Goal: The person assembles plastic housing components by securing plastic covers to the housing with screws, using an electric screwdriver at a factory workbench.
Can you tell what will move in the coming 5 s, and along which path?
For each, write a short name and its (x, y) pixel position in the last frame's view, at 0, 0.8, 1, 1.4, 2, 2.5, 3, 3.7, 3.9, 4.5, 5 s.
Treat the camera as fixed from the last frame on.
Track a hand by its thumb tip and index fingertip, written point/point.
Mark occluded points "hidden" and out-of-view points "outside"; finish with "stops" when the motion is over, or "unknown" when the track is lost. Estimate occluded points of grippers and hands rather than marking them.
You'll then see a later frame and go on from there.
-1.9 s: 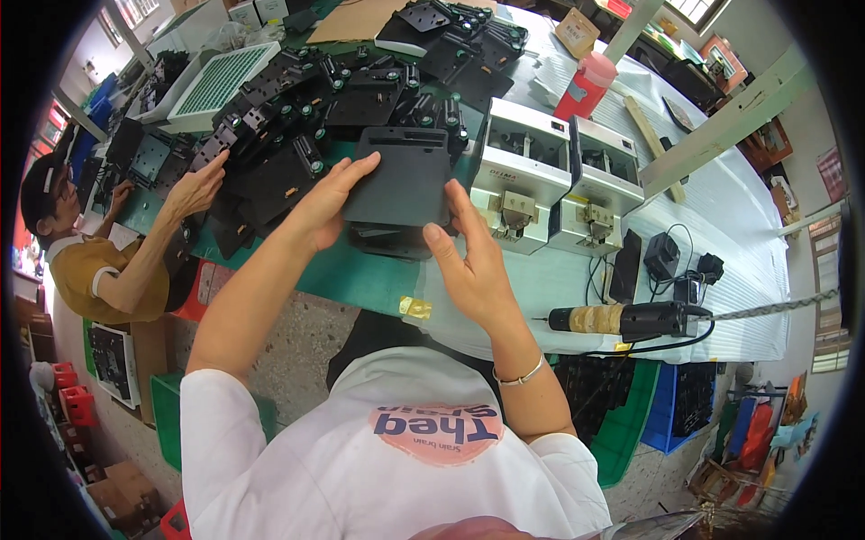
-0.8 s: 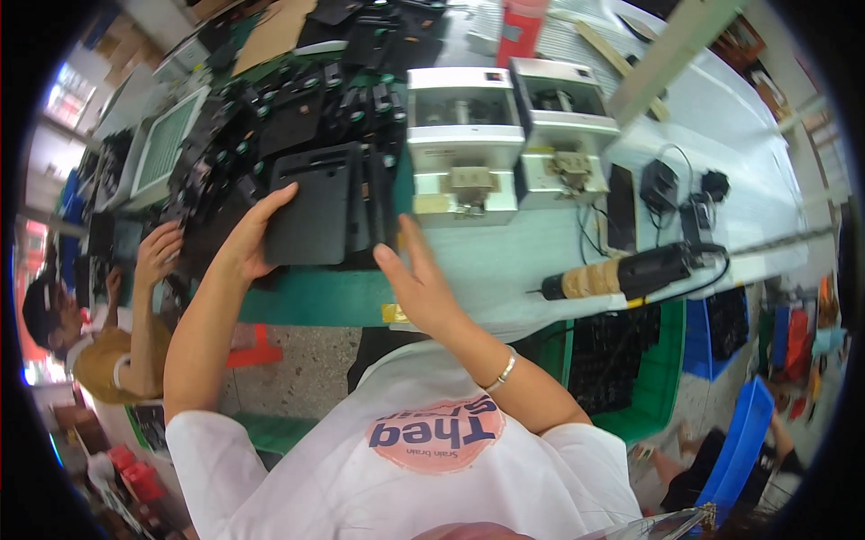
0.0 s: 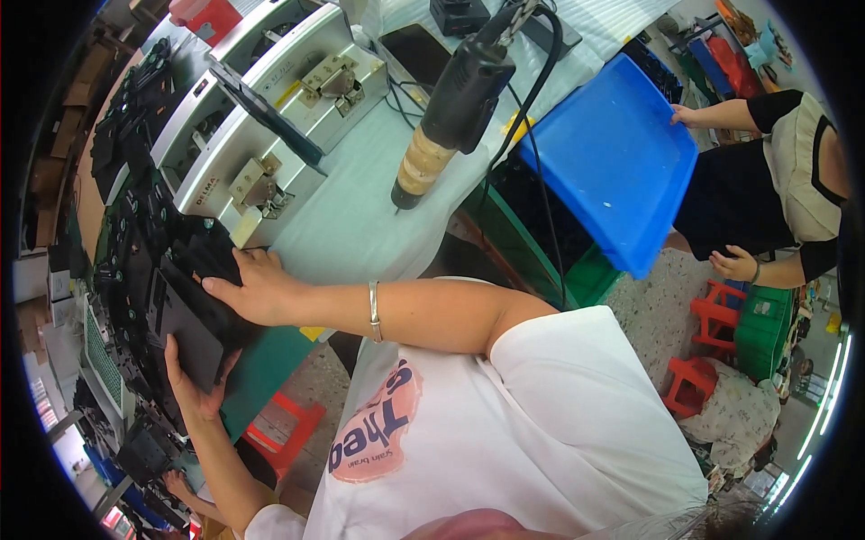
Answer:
stack of black plastic plates: (203, 308) (218, 332) (246, 357) (510, 293) (616, 157) (582, 142) (592, 120) (589, 99) (581, 95) stops
left hand: (168, 336)/(193, 318) (184, 370)/(208, 342) (207, 403)/(224, 370) (476, 344)/(476, 268) (628, 156)/(579, 139) (596, 138)/(554, 134) (584, 116)/(576, 119) (578, 103)/(581, 106) (567, 100)/(569, 105) (566, 110)/(543, 108) (560, 101)/(543, 108)
right hand: (207, 286)/(241, 249) (221, 333)/(240, 277) (261, 375)/(264, 299) (597, 292)/(574, 197) (644, 157)/(624, 140) (614, 138)/(593, 129) (615, 116)/(608, 102) (608, 98)/(607, 81) (601, 92)/(600, 71) (599, 80)/(609, 69) (623, 105)/(621, 104)

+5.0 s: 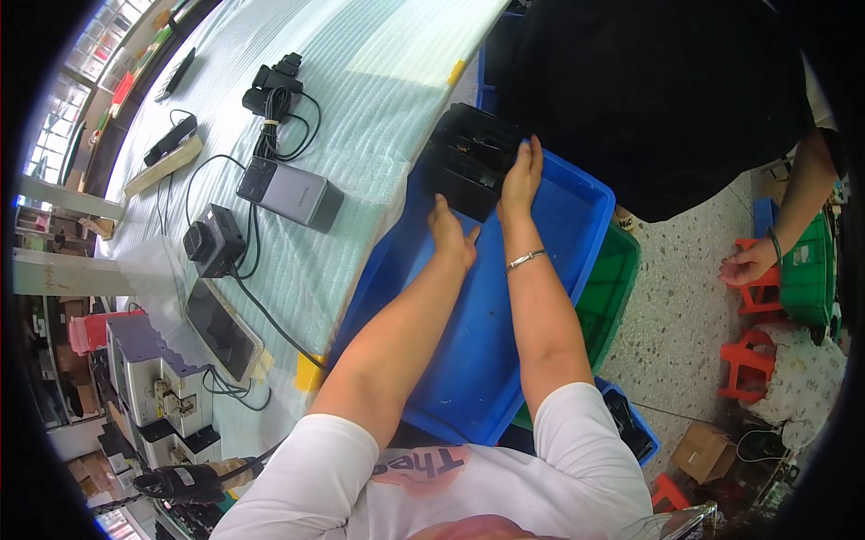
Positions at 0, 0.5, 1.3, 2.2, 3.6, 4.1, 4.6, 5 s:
stack of black plastic plates: (470, 159) (479, 156) (436, 236) stops
black plastic housing plate: hidden hidden hidden outside outside (272, 478) (279, 471) (278, 471)
electric screwdriver with taped grip: (193, 481) (193, 481) (193, 481) (193, 481) (211, 487) (173, 509) (175, 487) (190, 462)
left hand: (440, 191)/(436, 200) (444, 186)/(447, 195) outside outside outside (303, 513)/(235, 489) (309, 506)/(243, 482) unknown
right hand: (526, 146)/(530, 139) (533, 179)/(529, 175) (357, 489)/(334, 491) (274, 510)/(264, 505) (234, 472)/(214, 407) (186, 497)/(139, 426) (198, 474)/(152, 408) (209, 446)/(177, 380)

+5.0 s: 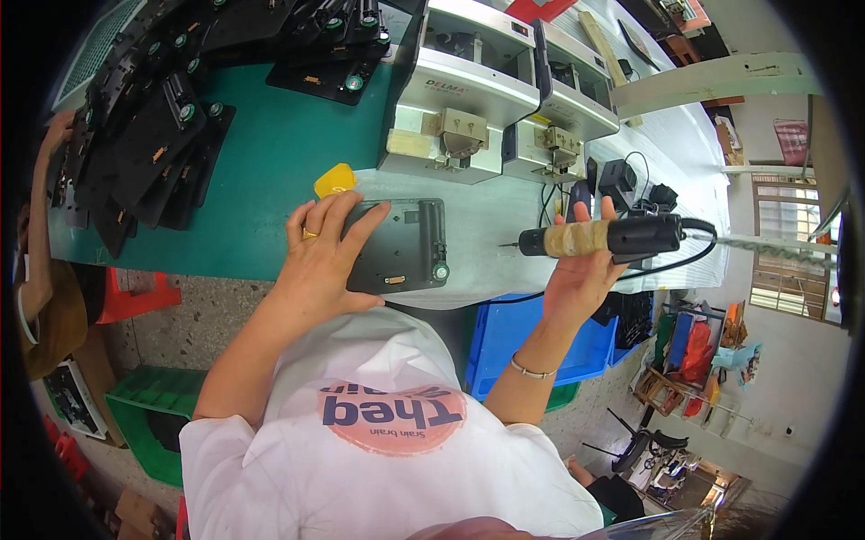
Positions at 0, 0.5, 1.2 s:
electric screwdriver with taped grip: (599, 238) (627, 226) (618, 165)
right hand: (592, 248)/(630, 220) (644, 242)/(679, 182) (591, 130)/(637, 81)

